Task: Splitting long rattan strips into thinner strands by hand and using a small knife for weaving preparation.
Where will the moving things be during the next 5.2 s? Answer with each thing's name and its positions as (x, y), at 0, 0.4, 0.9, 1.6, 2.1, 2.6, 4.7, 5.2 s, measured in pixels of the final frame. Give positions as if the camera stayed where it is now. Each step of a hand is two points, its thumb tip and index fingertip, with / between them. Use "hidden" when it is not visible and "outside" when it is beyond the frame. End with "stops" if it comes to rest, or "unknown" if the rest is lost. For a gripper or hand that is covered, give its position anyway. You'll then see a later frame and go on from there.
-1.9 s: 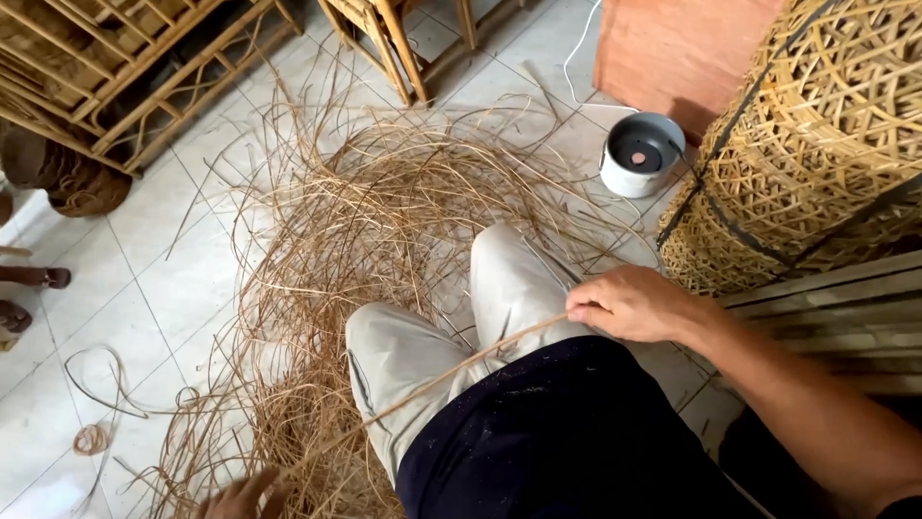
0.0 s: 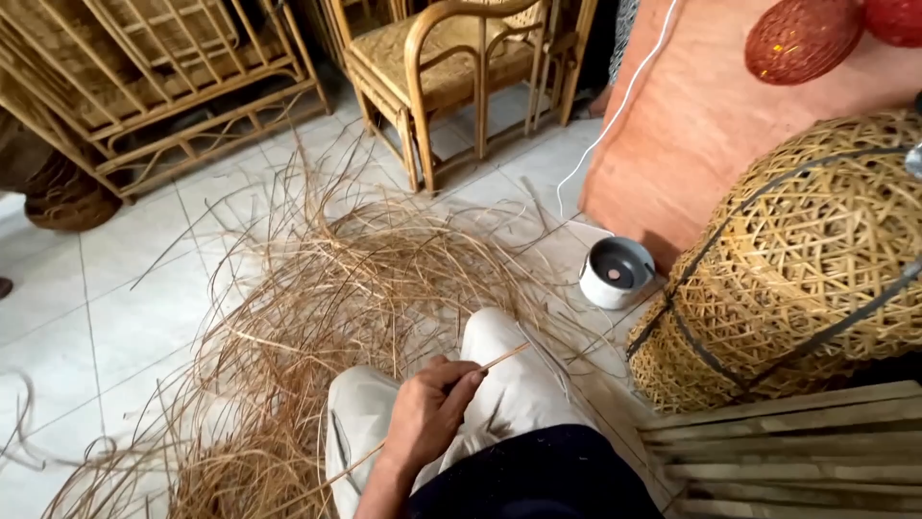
long rattan strip: (372, 453) (334, 459) (345, 489) (350, 485) (355, 478) (321, 460) (267, 507) (238, 502)
small knife with a dark blade: hidden (742, 395) (498, 384) (481, 380) (494, 383) (490, 413) hidden hidden
left hand: (476, 378)/(481, 375) (440, 370)/(441, 365) (471, 397)/(470, 384) (490, 400)/(487, 410) (494, 407)/(491, 408) (459, 387)/(453, 384) (454, 397)/(449, 386) (465, 435)/(461, 418)

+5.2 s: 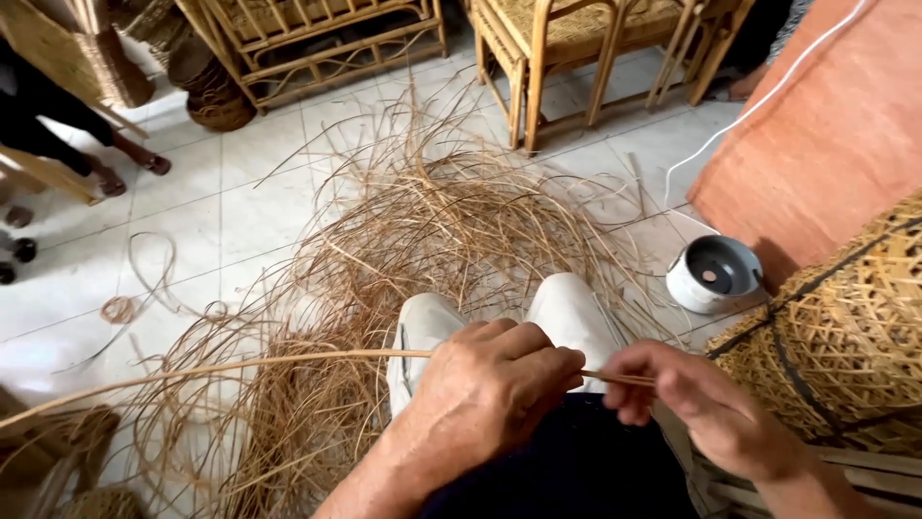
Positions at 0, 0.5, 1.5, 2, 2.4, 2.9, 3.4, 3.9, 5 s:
long rattan strip: (353, 353) (362, 384) (357, 423) (355, 431) (357, 424) (361, 410) (362, 464) (364, 442) (372, 433)
left hand: (570, 381)/(571, 363) (571, 403)/(570, 387) (566, 414)/(565, 407) (570, 420)/(570, 399) (572, 427)/(567, 414) (560, 426)/(562, 408) (559, 424)/(576, 420) (562, 427)/(579, 430) (571, 432)/(573, 411)
right hand: (668, 380)/(609, 392) (615, 393)/(595, 421) (588, 387)/(600, 365) (576, 414)/(565, 365) (576, 416)/(550, 384) (570, 404)/(545, 380) (595, 414)/(572, 387) (605, 426)/(609, 422) (618, 417)/(614, 410)

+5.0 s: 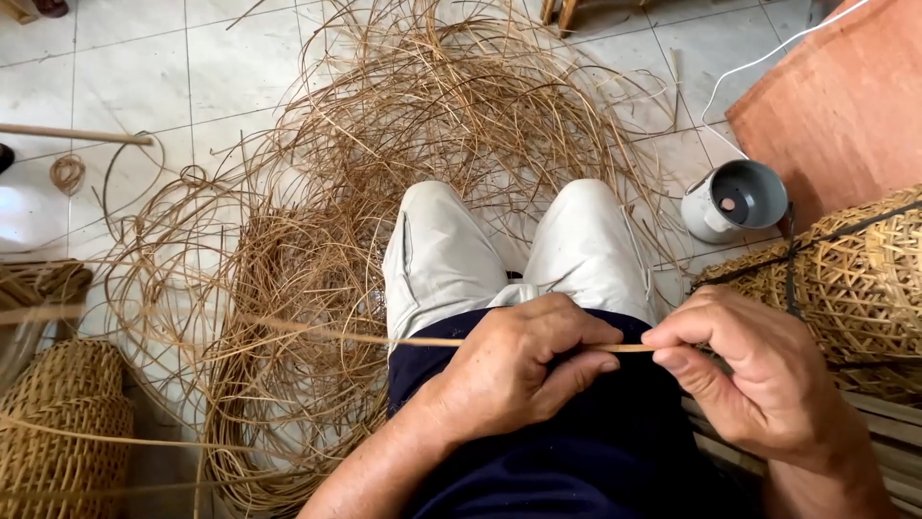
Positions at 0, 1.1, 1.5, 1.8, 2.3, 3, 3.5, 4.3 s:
long rattan strip: (375, 339) (378, 325) (377, 311) (380, 287) (384, 338) (379, 346) (383, 342) (379, 354)
left hand: (606, 367)/(612, 345) (599, 348)/(596, 337) (604, 347)/(601, 332) (607, 367)/(606, 350) (612, 363)/(621, 343) (606, 363)/(605, 350) (603, 358)/(603, 349) (594, 342)/(602, 337)
right hand: (657, 355)/(653, 347) (649, 352)/(650, 350) (654, 376)/(662, 381) (658, 425)/(672, 417) (672, 382)/(677, 363) (634, 358)/(622, 319) (628, 354)/(604, 319) (657, 317)/(643, 315)

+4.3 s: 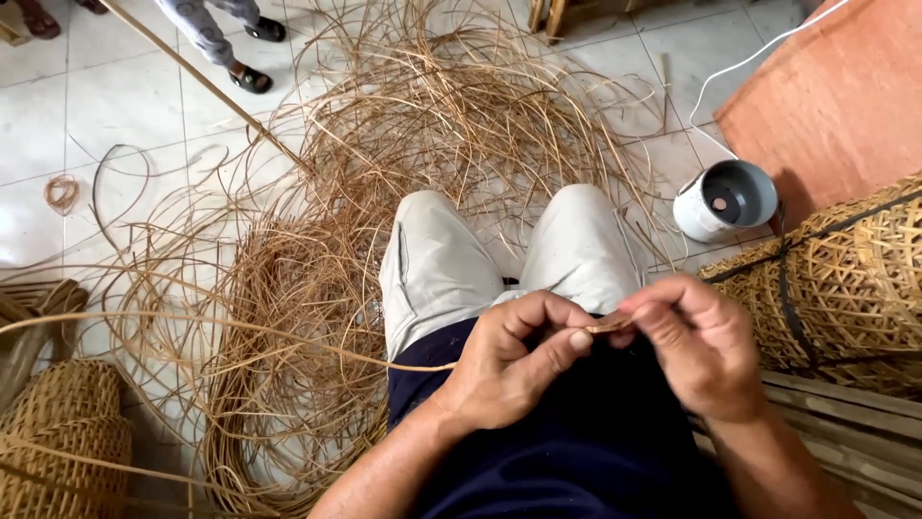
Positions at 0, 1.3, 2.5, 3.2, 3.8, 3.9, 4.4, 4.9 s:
long rattan strip: (375, 362) (438, 299) (346, 331) (390, 343) (377, 340) (378, 339) (380, 316) (399, 310)
left hand: (584, 343)/(591, 338) (589, 354)/(594, 344) (537, 358)/(545, 334) (541, 370)/(547, 361) (532, 348)/(536, 334) (533, 343)/(532, 327) (545, 353)/(548, 331) (581, 376)/(584, 362)
right hand: (643, 317)/(630, 316) (624, 365)/(604, 376) (706, 389)/(705, 394) (688, 331)/(684, 320) (700, 347)/(634, 317) (685, 348)/(627, 318) (631, 369)/(618, 377) (634, 393)/(620, 408)

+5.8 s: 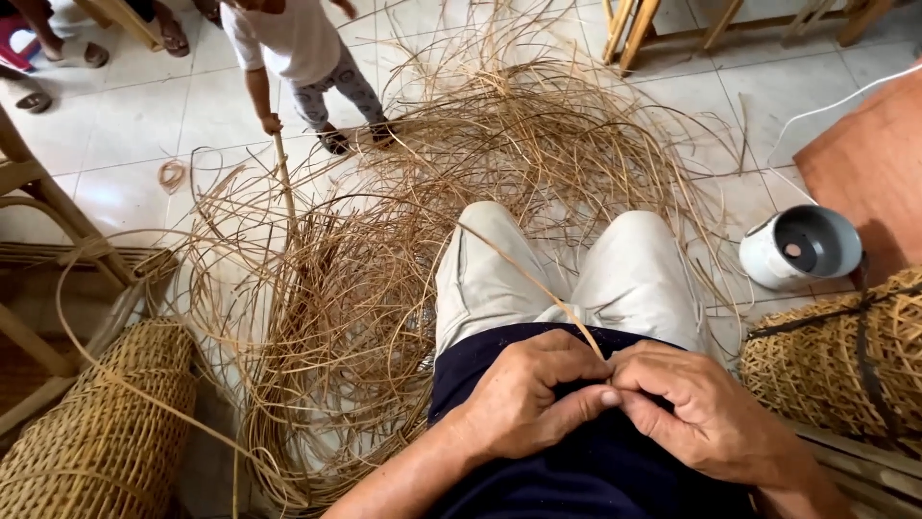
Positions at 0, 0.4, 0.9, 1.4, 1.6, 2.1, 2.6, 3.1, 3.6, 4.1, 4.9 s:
long rattan strip: (468, 229) (469, 212) (472, 226) (401, 320) (395, 331) (380, 315) (343, 316) (359, 287) (376, 290) (348, 292) (418, 275)
left hand: (608, 400)/(612, 377) (596, 387)/(605, 368) (583, 365)/(585, 369) (581, 370)/(578, 373) (556, 354)/(556, 358) (584, 344)/(571, 342) (483, 301)/(475, 320) (532, 299)/(508, 302) (602, 332)/(582, 333) (492, 292)/(480, 303) (579, 295)/(568, 295)
right hand: (625, 407)/(617, 408) (610, 399)/(599, 390) (613, 403)/(613, 405) (617, 406)/(615, 408) (629, 401)/(626, 411) (592, 367)/(585, 355) (612, 362)/(599, 353) (603, 345)/(603, 340) (601, 362)/(600, 359) (628, 361)/(621, 358) (697, 368)/(685, 313)

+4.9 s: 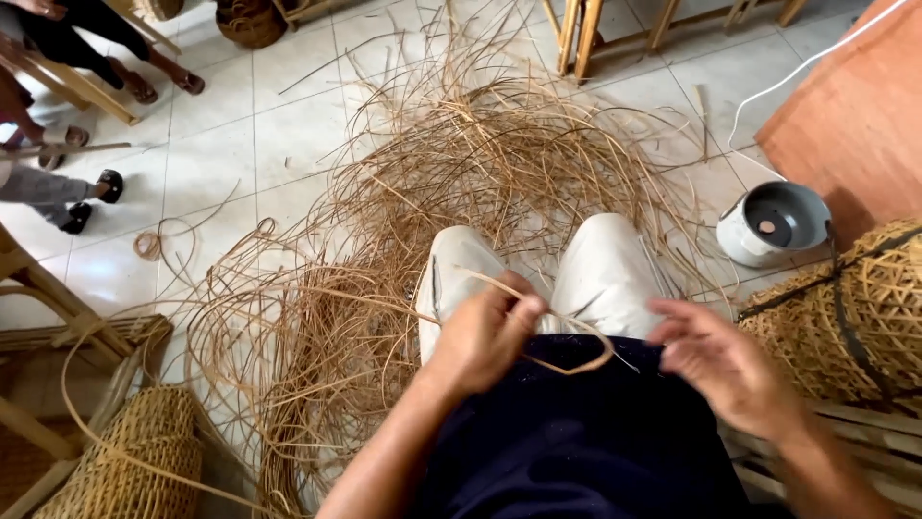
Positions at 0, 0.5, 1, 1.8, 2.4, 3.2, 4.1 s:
long rattan strip: (382, 303) (353, 319) (351, 338) (364, 328) (433, 336) (375, 343) (387, 350)
left hand: (539, 303)/(532, 304) (552, 325)/(546, 317) (544, 320)/(537, 313) (558, 346)/(540, 323) (571, 378)/(565, 373) (544, 344)/(526, 338) (555, 351)/(542, 345)
right hand: (666, 359)/(650, 307) (661, 331)/(641, 317) (710, 371)/(668, 328) (705, 376)/(686, 361) (770, 342)/(735, 347) (666, 377)/(638, 348) (618, 368)/(605, 358)

